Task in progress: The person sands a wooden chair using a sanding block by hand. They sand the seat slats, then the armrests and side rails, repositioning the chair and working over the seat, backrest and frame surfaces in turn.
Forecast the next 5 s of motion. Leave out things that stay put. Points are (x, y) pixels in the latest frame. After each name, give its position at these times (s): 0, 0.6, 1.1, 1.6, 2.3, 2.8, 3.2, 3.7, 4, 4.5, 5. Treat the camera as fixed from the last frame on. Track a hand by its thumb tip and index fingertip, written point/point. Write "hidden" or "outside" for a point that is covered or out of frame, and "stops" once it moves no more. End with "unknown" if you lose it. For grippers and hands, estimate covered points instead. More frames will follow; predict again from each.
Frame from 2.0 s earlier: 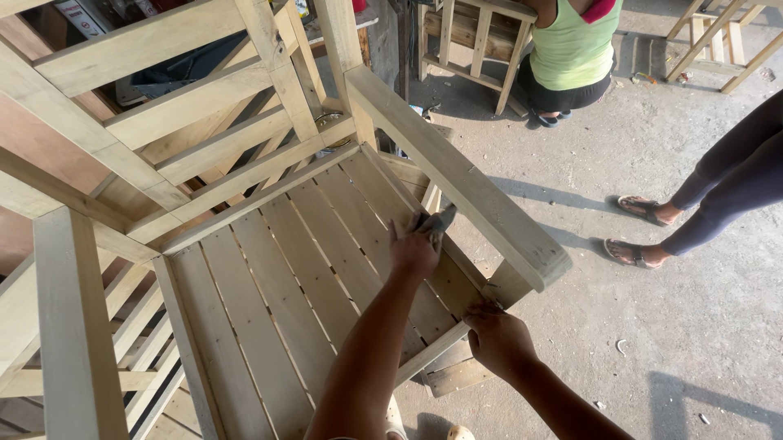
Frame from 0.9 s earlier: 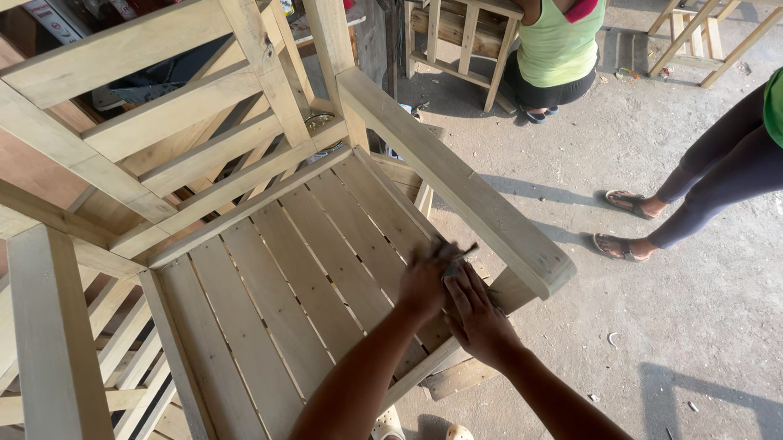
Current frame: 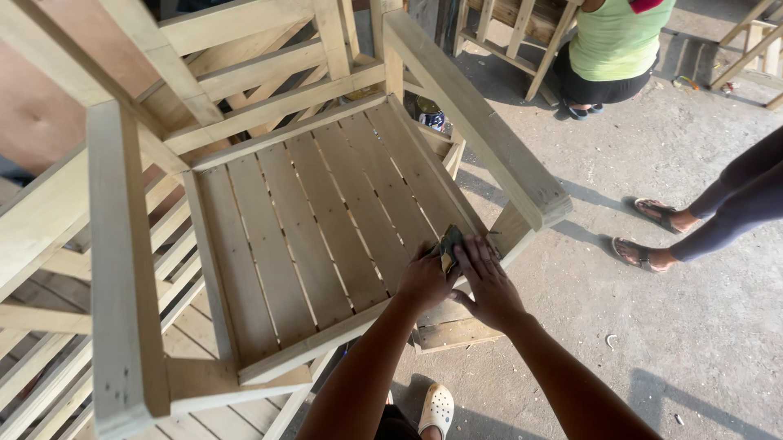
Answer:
dark folded sandpaper block: (450, 247) (326, 346) (298, 376) (374, 353) (521, 230) (537, 207) (529, 192) (524, 191) (522, 212) (527, 191) (535, 214)
left hand: (457, 270)/(453, 258) (326, 350)/(335, 324) (295, 381)/(297, 353) (384, 358)/(374, 331) (555, 229)/(548, 224) (563, 218)/(546, 209) (559, 216)/(550, 207) (555, 205)/(543, 199) (551, 218)/(542, 210) (561, 205)/(547, 199) (561, 201)/(544, 194)
right hand: (447, 293)/(460, 244) (430, 314)/(446, 270) (410, 343)/(412, 293) (578, 248)/(573, 234) (597, 185)/(564, 180) (599, 182)/(562, 180) (599, 181)/(561, 178) (593, 179)/(558, 176) (593, 177)/(557, 175) (590, 177)/(554, 176) (579, 172)/(550, 175)

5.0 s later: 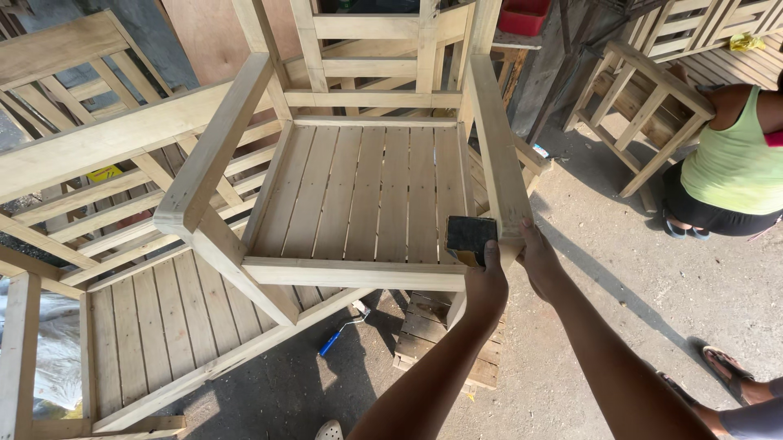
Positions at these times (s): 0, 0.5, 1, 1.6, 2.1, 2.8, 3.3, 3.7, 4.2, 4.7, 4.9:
dark folded sandpaper block: (471, 236) (474, 214) (500, 208) (530, 215) (553, 237) (497, 183) (478, 220) (492, 215) (540, 215) (560, 209) (558, 199)
left hand: (490, 230)/(490, 226) (494, 211)/(490, 207) (516, 214)/(508, 198) (536, 237)/(535, 206) (538, 254)/(553, 223) (489, 181)/(492, 174) (456, 251)/(462, 178) (487, 244)/(509, 212) (553, 234)/(549, 204) (581, 224)/(565, 200) (581, 222)/(563, 201)
right hand: (527, 220)/(516, 220) (526, 218)/(515, 218) (521, 230)/(517, 227) (519, 234)/(514, 229) (531, 233)/(515, 217) (544, 194)/(531, 184) (489, 210)/(486, 203) (528, 184)/(523, 180) (544, 195)/(513, 202) (552, 190)/(521, 207) (554, 188)/(521, 206)

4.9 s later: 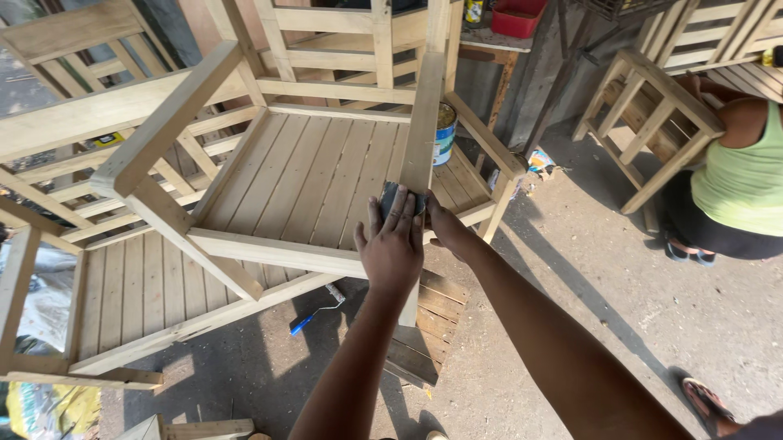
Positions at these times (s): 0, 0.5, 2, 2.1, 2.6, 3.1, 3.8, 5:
dark folded sandpaper block: (401, 200) (408, 202) (412, 180) (419, 158) (407, 147) (414, 116) (429, 45) (429, 47)
left hand: (418, 224)/(410, 203) (424, 219)/(415, 194) (426, 204)/(432, 191) (431, 175)/(435, 170) (419, 159)/(425, 157) (416, 127)/(427, 119) (440, 57)/(443, 52) (441, 56)/(442, 50)
right hand: (429, 192)/(412, 208) (429, 188)/(417, 208) (433, 183)/(417, 198) (427, 191)/(417, 202) (446, 161)/(433, 170) (451, 110)/(423, 119) (447, 66)/(442, 66) (472, 48)/(447, 61)

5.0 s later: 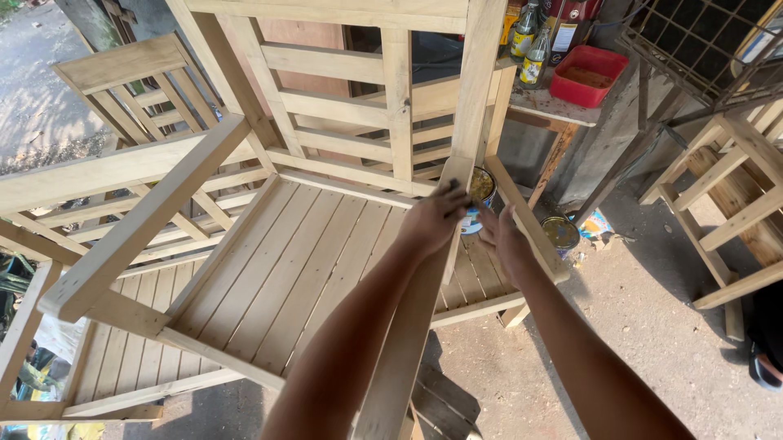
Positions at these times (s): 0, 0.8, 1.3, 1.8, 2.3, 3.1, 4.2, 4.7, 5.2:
dark folded sandpaper block: (450, 193) (382, 324) outside outside outside outside outside outside (62, 216)
left hand: (465, 210)/(469, 197) (400, 346)/(407, 332) outside outside outside outside outside/(9, 304) outside (67, 223)/(82, 215)
right hand: (512, 203)/(478, 199) (435, 371)/(416, 338) outside/(395, 413) outside outside/(396, 439) outside/(326, 429) (42, 318)/(21, 279) (84, 288)/(75, 245) (127, 243)/(115, 207)

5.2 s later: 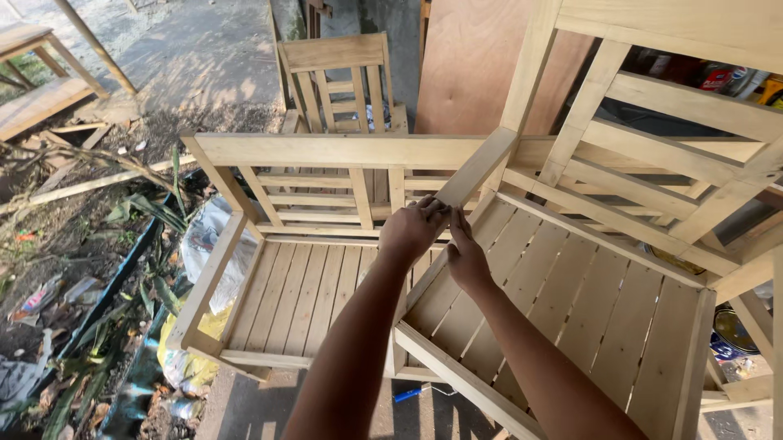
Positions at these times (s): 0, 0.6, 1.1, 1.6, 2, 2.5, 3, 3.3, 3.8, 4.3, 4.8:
dark folded sandpaper block: (432, 208) (446, 194) (456, 172) (487, 129) (486, 122) (499, 17) (503, 81) (511, 52) (502, 85) (499, 103) (500, 80)
left hand: (444, 218)/(443, 210) (455, 203)/(459, 194) (462, 186)/(470, 177) (491, 145)/(501, 139) (490, 138)/(499, 135) (494, 40)/(494, 32) (509, 89)/(518, 87) (501, 83)/(512, 81) (504, 99)/(512, 97) (496, 113)/(496, 114) (498, 101)/(506, 101)
right hand: (451, 245)/(454, 207) (484, 218)/(477, 195) (488, 191)/(496, 168) (472, 186)/(485, 169) (474, 188)/(483, 167) (546, 112)/(548, 108) (566, 89)/(556, 92) (558, 90)/(548, 97) (547, 91)/(541, 96) stops

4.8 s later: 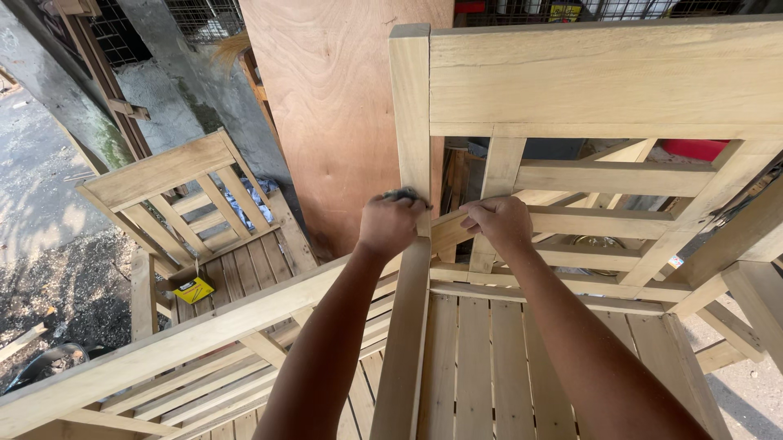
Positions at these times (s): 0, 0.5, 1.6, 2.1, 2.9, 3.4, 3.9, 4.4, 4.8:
dark folded sandpaper block: (405, 198) (407, 211) (399, 191) (398, 222) (410, 201) (409, 186) (401, 161) (395, 102) (399, 109)
left hand: (414, 224)/(423, 220) (415, 215)/(424, 214) (405, 217)/(411, 216) (406, 228)/(408, 228) (415, 209)/(425, 202) (424, 183)/(424, 185) (424, 177)/(423, 178) (422, 127)/(422, 137) (425, 125)/(424, 133)
right hand: (472, 207)/(464, 209) (473, 206)/(465, 209) (474, 207)/(465, 211) (474, 208)/(465, 211) (471, 208)/(464, 210) (474, 201)/(468, 198) (465, 193)/(506, 129) (471, 206)/(505, 135) (475, 209)/(503, 135)

